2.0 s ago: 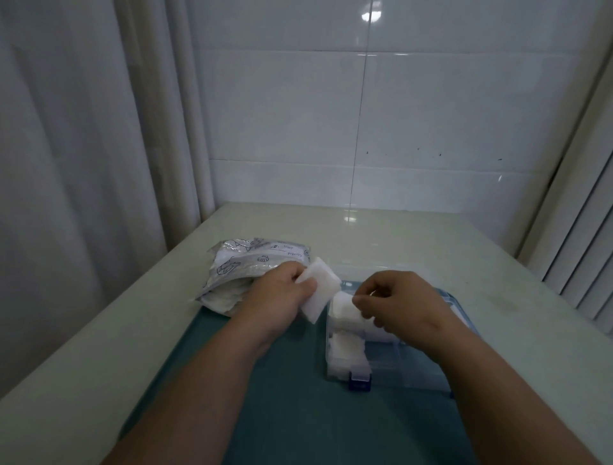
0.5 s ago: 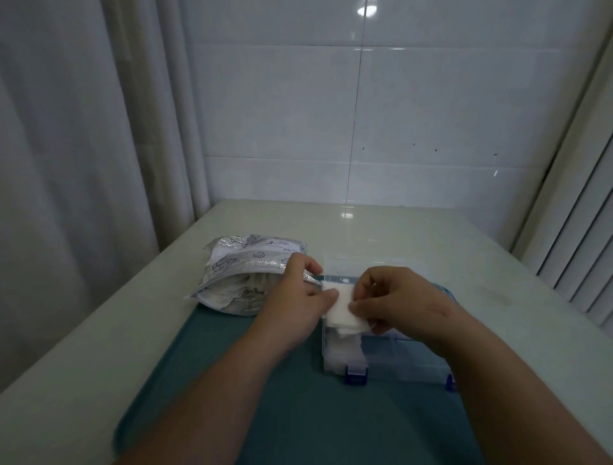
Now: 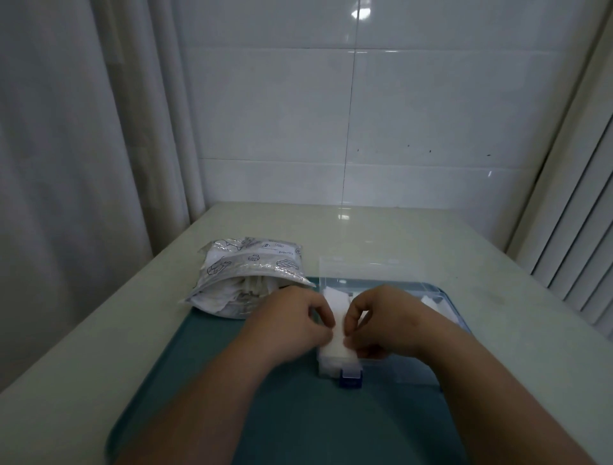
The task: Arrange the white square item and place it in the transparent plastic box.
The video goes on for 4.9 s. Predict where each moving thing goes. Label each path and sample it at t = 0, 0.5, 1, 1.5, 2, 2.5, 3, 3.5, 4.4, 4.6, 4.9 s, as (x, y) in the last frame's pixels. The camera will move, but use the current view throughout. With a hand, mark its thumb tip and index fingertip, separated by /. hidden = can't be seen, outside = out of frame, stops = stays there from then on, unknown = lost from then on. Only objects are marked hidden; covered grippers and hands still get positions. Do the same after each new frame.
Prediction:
silver foil pouch: (245, 276) (245, 276) (245, 276) (245, 276) (245, 276) (245, 276) (245, 276) (245, 276) (245, 276) (244, 267) (251, 265)
left hand: (331, 332)/(337, 326) (337, 336)/(341, 313) (334, 330)/(336, 306) (334, 332)/(337, 317) (289, 287)/(298, 287) (270, 305)/(287, 288) (268, 305)/(276, 281) (263, 301)/(268, 285) (273, 310)/(272, 286) (272, 286)/(270, 282) (267, 276)/(263, 278)
right hand: (350, 343)/(351, 337) (347, 350)/(340, 330) (343, 346)/(337, 317) (342, 348)/(336, 328) (355, 318)/(346, 311) (348, 310)/(343, 303) (342, 311)/(342, 303) (341, 310)/(341, 303) stops

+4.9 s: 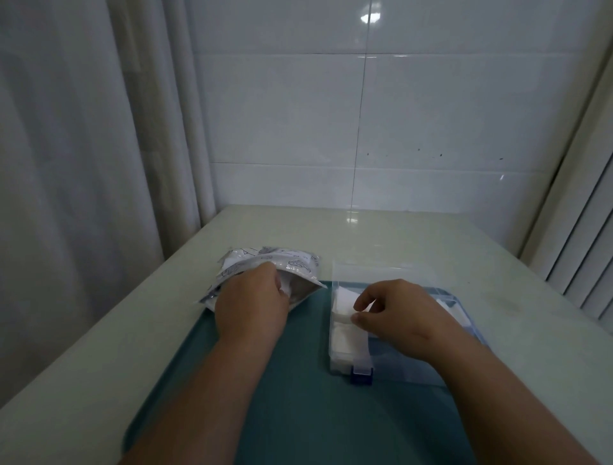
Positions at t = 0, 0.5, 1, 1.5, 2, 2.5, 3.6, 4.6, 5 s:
stack of white square pads: hidden hidden hidden hidden hidden hidden hidden (332, 296) (354, 292)
left hand: (278, 279)/(274, 280) (295, 303)/(300, 289) (292, 311)/(301, 290) (293, 309)/(298, 282) (291, 311)/(296, 280) (289, 312)/(296, 280) (286, 285)/(284, 283) (321, 287)/(317, 281) (303, 279)/(304, 273)
right hand: (349, 310)/(352, 304) (349, 309)/(351, 305) (348, 310)/(351, 306) (348, 310)/(349, 307) (347, 311)/(348, 308) (347, 313)/(350, 309) (346, 313)/(349, 309) (340, 293)/(345, 271) (362, 295)/(360, 286)

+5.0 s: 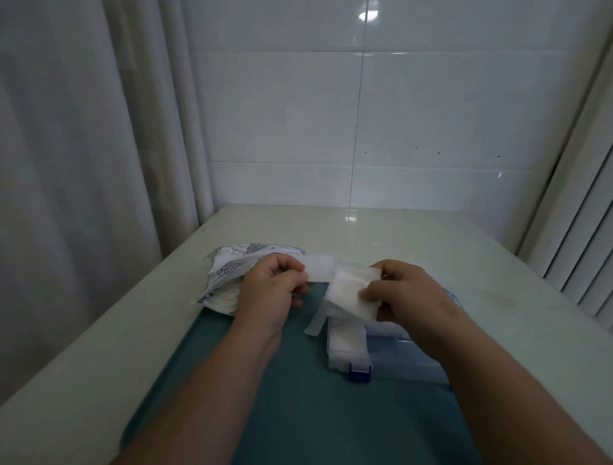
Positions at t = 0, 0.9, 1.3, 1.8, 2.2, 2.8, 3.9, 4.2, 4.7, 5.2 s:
stack of white square pads: (352, 290) (377, 276) (374, 302) (363, 305) (368, 304) (358, 283) (358, 281) (360, 280) (358, 280) (353, 288)
single white square pad: (315, 268) (323, 288) (322, 290) (319, 287) (321, 288) (320, 280) hidden hidden hidden hidden
thin white strip: (316, 322) (316, 322) (316, 322) (316, 322) (316, 322) (316, 322) (316, 322) (316, 322) (320, 284) (315, 277)
left hand: (301, 278)/(302, 272) (310, 288)/(317, 281) (306, 290)/(314, 283) (303, 288)/(311, 280) (303, 289)/(311, 281) (321, 282)/(325, 283) (309, 291)/(324, 278) (322, 343)/(326, 287) (311, 278)/(316, 285) (293, 285)/(310, 277)
right hand: (360, 293)/(358, 284) (384, 279)/(383, 270) (385, 290)/(380, 285) (378, 287)/(369, 289) (360, 296)/(370, 279) (360, 280)/(355, 272) (362, 271)/(368, 268) (365, 269)/(371, 264) (368, 276)/(362, 270) (363, 280)/(358, 277)

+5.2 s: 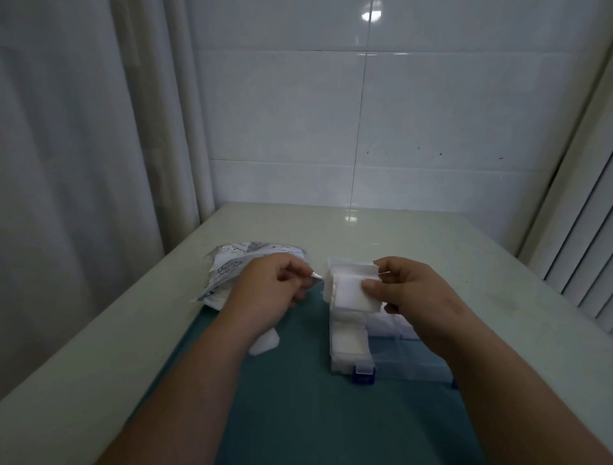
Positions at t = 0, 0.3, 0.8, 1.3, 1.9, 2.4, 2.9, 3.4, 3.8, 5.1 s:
stack of white square pads: (354, 288) (354, 288) (354, 285) (356, 276) (349, 281) (337, 288) (330, 286) (339, 284) (343, 284) (339, 299)
single white square pad: (264, 340) (264, 340) (289, 331) (319, 288) hidden hidden hidden hidden hidden hidden
left hand: (294, 284)/(312, 276) (252, 310)/(288, 312) (288, 328)/(275, 328) (317, 295)/(313, 290) (323, 302)/(340, 283) (338, 286)/(339, 279) (329, 283)/(329, 277) (335, 289)/(335, 276) (336, 292)/(337, 276) (317, 261)/(334, 275)
right hand: (364, 280)/(359, 276) (363, 280)/(360, 275) (365, 279)/(361, 272) (366, 275)/(360, 269) (358, 278)/(359, 268) (361, 272)/(356, 277) (391, 249)/(385, 256) (351, 276)/(363, 260) (351, 284)/(355, 265) (342, 296)/(341, 274)

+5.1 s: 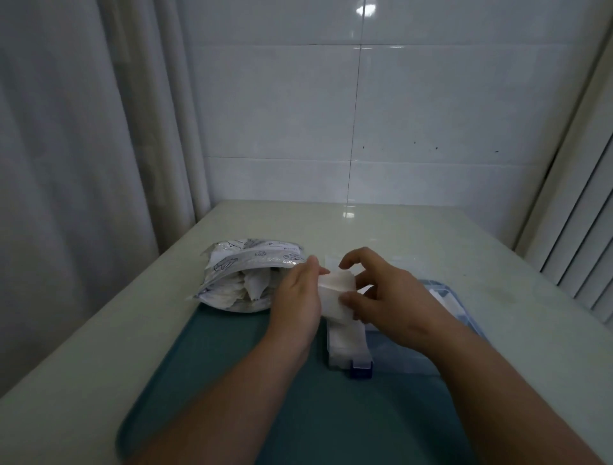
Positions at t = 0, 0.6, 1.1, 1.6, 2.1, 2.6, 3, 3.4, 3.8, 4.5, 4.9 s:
stack of white square pads: (336, 294) (339, 302) (340, 306) (348, 279) (396, 309) (395, 324) (386, 349) (387, 343) (386, 341) (380, 341) (380, 341)
left hand: (313, 257)/(330, 271) (317, 273)/(333, 278) (317, 270)/(326, 289) (333, 279)/(324, 251) (369, 289)/(364, 290) (358, 302)/(369, 301) (374, 325)/(373, 319) (366, 327)/(369, 314) (369, 316)/(370, 308) (283, 299)/(271, 282) (276, 301)/(268, 283)
right hand: (339, 292)/(337, 269) (334, 306)/(331, 279) (339, 293)/(331, 271) (353, 273)/(365, 269) (380, 298)/(387, 293) (376, 321)/(385, 318) (380, 337)/(376, 332) (383, 333)/(378, 326) (380, 326)/(375, 319) (361, 294)/(361, 297) (359, 295)/(360, 297)

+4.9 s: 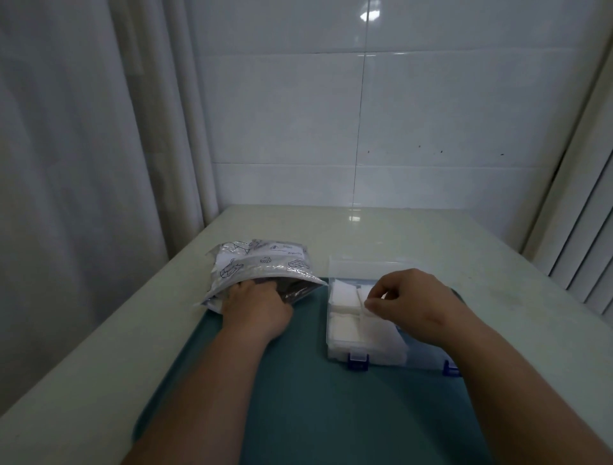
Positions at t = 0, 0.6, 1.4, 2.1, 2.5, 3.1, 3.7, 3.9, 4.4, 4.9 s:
stack of white square pads: hidden (292, 281) (354, 303) (345, 321) (345, 325) stops
left hand: (283, 304)/(276, 286) (284, 279)/(280, 299) (342, 294)/(344, 276) (342, 308)/(345, 291) (340, 314)/(344, 303) (343, 312)/(345, 300) (342, 326)/(343, 313) (347, 333)/(345, 318) (307, 291)/(312, 288) (245, 302)/(234, 281)
right hand: (365, 297)/(366, 299) (364, 297)/(364, 298) (363, 302)/(371, 293) (357, 327)/(356, 317) (350, 326)/(352, 311) (350, 306)/(350, 305) (349, 332)/(345, 312) (350, 338)/(345, 318) (353, 304)/(349, 303) (352, 304)/(349, 304)

